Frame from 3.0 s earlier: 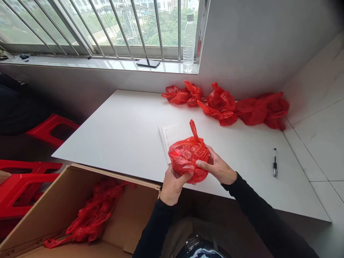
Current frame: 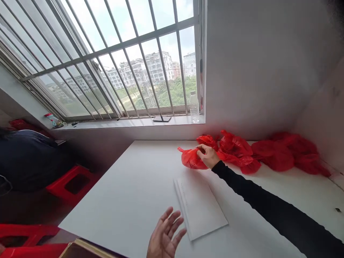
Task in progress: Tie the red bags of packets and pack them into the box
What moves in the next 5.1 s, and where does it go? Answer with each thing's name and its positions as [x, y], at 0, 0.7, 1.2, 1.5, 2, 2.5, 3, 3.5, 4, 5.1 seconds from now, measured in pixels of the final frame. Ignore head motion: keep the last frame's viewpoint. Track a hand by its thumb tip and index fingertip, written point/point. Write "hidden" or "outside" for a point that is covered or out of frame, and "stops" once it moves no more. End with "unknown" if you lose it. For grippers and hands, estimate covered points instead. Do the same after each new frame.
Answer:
red plastic bag of packets: [193, 158] [252, 257] outside outside outside outside outside outside [243, 254] [242, 249]
right hand: [197, 151]/[194, 151] [243, 225]/[244, 230] [251, 233]/[250, 243] [251, 237]/[244, 234] [251, 239]/[242, 235] [255, 231]/[248, 225] [254, 235]/[248, 229] [253, 243]/[240, 227] [254, 233]/[241, 219] [250, 236]/[236, 213]

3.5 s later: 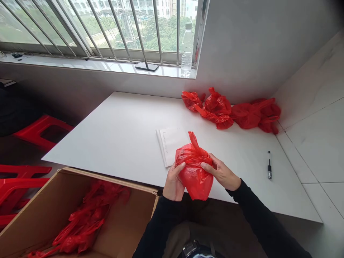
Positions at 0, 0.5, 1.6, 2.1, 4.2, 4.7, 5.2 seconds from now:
red plastic bag of packets: [195, 169] [193, 164] [192, 159] [189, 162] [89, 241] hidden hidden
red plastic bag of packets: [191, 100] [191, 100] [191, 100] [191, 100] [191, 100] [191, 100] [180, 105]
left hand: [186, 164]/[187, 157] [198, 177]/[187, 156] [204, 167]/[194, 149] [191, 163]/[188, 154] [104, 234]/[93, 239] unknown
right hand: [202, 162]/[197, 156] [205, 157]/[199, 152] [202, 157]/[196, 147] [200, 159]/[198, 150] unknown

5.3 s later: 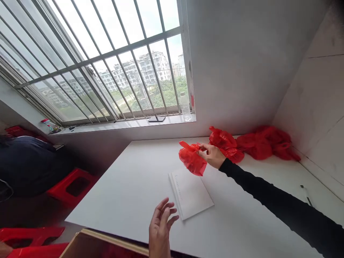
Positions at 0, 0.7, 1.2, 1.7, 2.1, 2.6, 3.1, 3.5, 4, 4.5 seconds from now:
red plastic bag of packets: [192, 159] [226, 212] [234, 217] [231, 216] [239, 213] [234, 199] [221, 190] [220, 187] [222, 190] [221, 195]
left hand: [165, 209]/[165, 199] [224, 229]/[214, 212] [225, 228]/[219, 217] [220, 222]/[211, 208] [229, 217]/[222, 208] [227, 202]/[225, 195] [221, 194]/[215, 188] [229, 198]/[219, 188] [231, 202]/[219, 184] [212, 191]/[210, 183]
right hand: [196, 151]/[196, 150] [242, 204]/[239, 202] [252, 204]/[247, 198] [252, 206]/[252, 210] [253, 210]/[249, 205] [249, 192]/[241, 189] [239, 197]/[231, 186] [244, 187]/[232, 179] [236, 200]/[230, 187] [240, 208]/[231, 197]

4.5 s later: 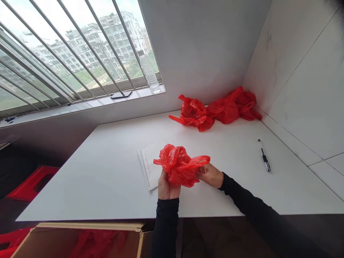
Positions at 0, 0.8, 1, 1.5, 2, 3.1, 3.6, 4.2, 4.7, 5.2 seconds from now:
red plastic bag of packets: [179, 166] [181, 167] [186, 170] [194, 173] [194, 171] outside hidden hidden hidden hidden
red plastic bag with long handle: [197, 122] [197, 122] [197, 122] [197, 122] [197, 122] [197, 122] [197, 122] [187, 128] [196, 155] [201, 155]
left hand: [168, 163]/[170, 156] [172, 167]/[167, 158] [181, 165]/[175, 155] [176, 162]/[184, 159] [191, 164]/[176, 153] outside unknown
right hand: [192, 174]/[187, 166] [197, 164]/[191, 164] [197, 161]/[191, 157] [199, 157]/[199, 161] [195, 164]/[196, 158] unknown

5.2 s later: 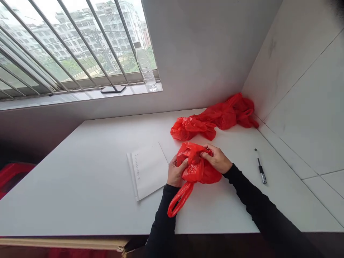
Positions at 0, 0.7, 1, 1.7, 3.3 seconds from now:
left hand: [189, 159]/[187, 153] [191, 166]/[186, 151] [191, 168]/[184, 148] [194, 164]/[190, 151] [183, 155]/[189, 153]
right hand: [201, 152]/[199, 152] [197, 154]/[197, 148] [200, 153]/[200, 145] [200, 153]/[201, 145] [198, 153]/[197, 152]

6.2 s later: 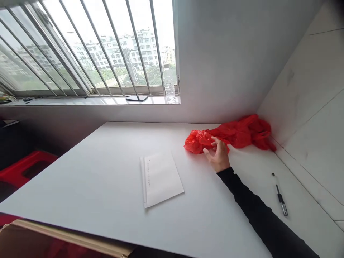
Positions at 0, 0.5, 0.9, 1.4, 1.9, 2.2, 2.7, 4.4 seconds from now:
red plastic bag of packets: [199, 142] [198, 148] [203, 158] [210, 170] [219, 167] [216, 167] [201, 161] [208, 165]
right hand: [205, 151]/[209, 142] [212, 140]/[209, 140] [219, 160]/[213, 153] [217, 160]/[213, 155] [228, 153]/[212, 155] [222, 158]/[220, 152] [222, 159]/[222, 148] [219, 160]/[219, 156]

